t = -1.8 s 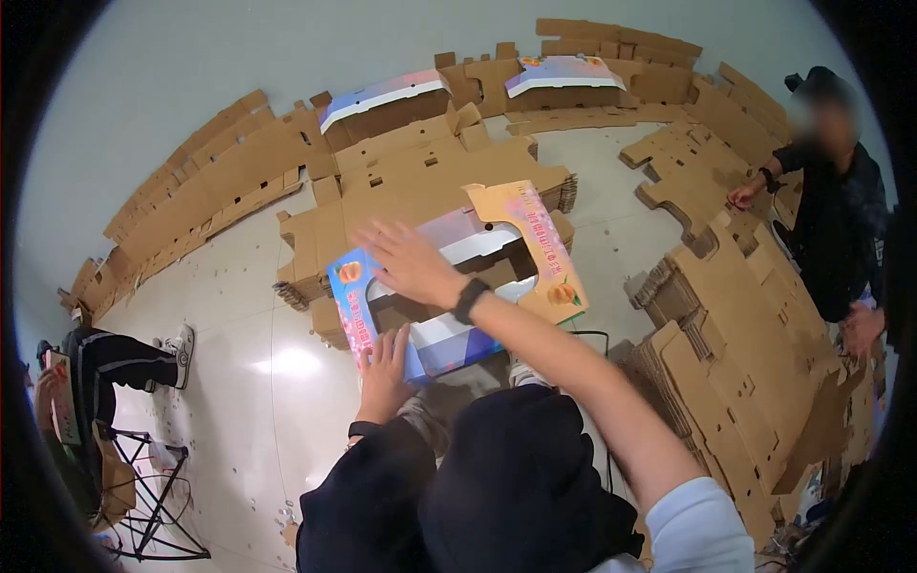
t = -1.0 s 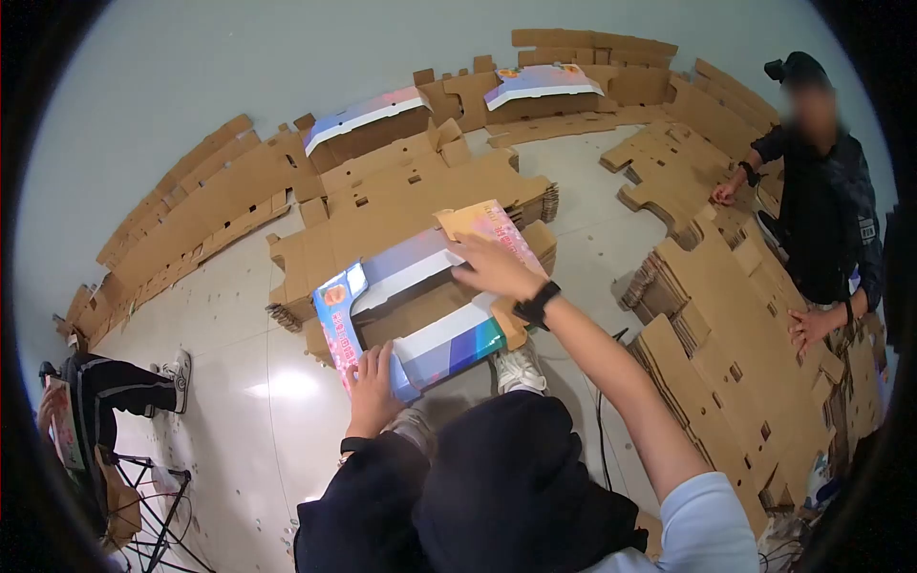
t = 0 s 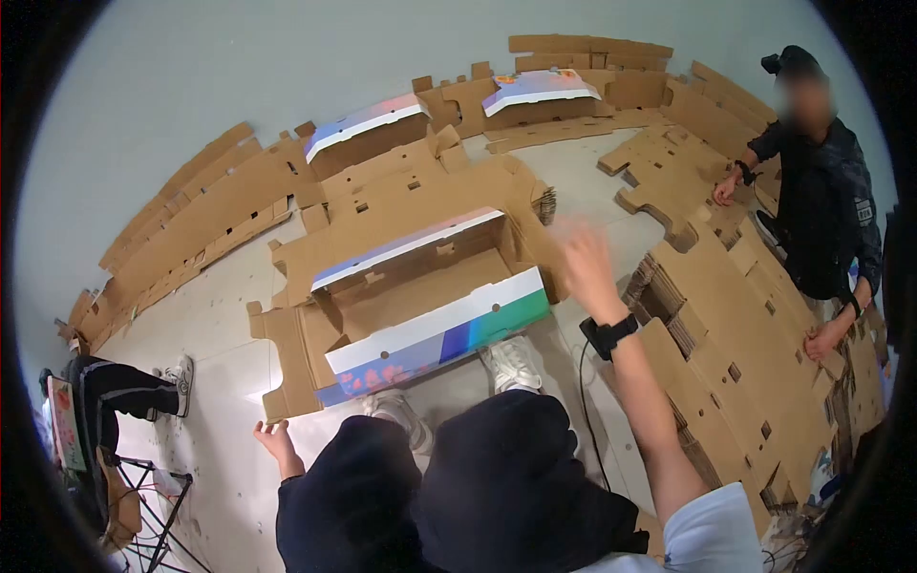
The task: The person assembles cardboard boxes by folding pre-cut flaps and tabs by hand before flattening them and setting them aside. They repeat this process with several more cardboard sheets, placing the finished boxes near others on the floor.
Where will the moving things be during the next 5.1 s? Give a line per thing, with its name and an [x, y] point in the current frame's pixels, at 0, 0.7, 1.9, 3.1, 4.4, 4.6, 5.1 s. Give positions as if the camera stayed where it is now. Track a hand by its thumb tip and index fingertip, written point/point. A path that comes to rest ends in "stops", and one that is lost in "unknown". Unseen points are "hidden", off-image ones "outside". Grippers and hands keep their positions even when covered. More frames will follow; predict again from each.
colorful printed cardboard fruit box: [423, 304] [414, 309] [299, 90] [373, 233] [398, 235] stops
left hand: [280, 417]/[262, 414] [359, 407]/[360, 392] [120, 241]/[115, 194] [356, 343]/[343, 320] [359, 347]/[342, 309] [354, 355]/[341, 314] [351, 351]/[339, 315]
right hand: [571, 261]/[558, 228] [558, 339]/[548, 332] [572, 26]/outside [508, 270]/[492, 253] [515, 283]/[499, 255] [500, 301]/[491, 265] [488, 307]/[482, 272]

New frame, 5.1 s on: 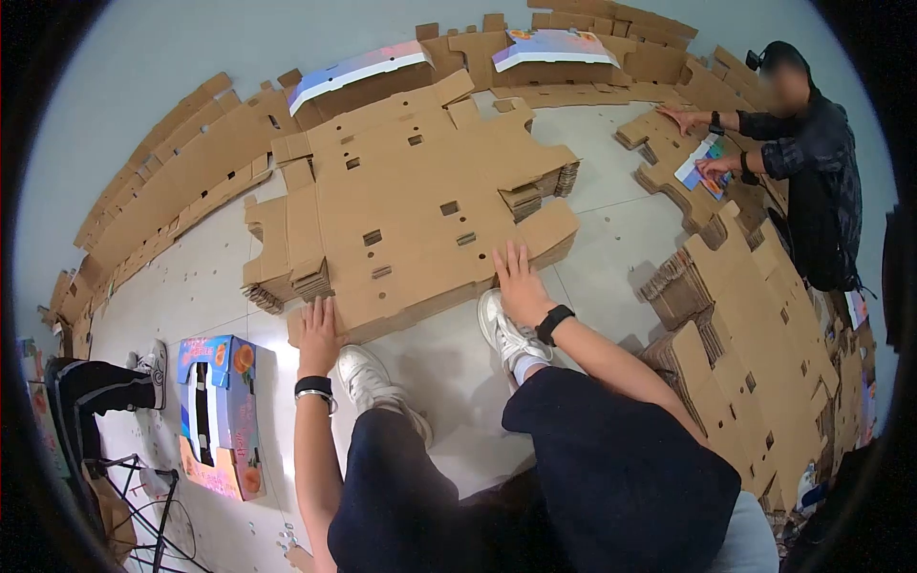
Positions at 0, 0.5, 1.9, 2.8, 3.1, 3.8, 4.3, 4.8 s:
colorful printed cardboard fruit box: [219, 415] [219, 415] [282, 476] [297, 158] [449, 240] [445, 351] [430, 370] [438, 359]
left hand: [342, 339]/[327, 298] [324, 361]/[301, 327] [333, 527]/[313, 513] [355, 282]/[293, 230] [472, 378]/[468, 327] [473, 485]/[444, 406] [464, 525]/[444, 438] [465, 533]/[456, 446]
right hand: [503, 291]/[499, 251] [362, 456]/[371, 433] [299, 557]/[332, 553] [477, 552]/[376, 561] [515, 468]/[488, 444] [575, 373]/[534, 375] [564, 401]/[536, 387] [582, 432]/[564, 414]

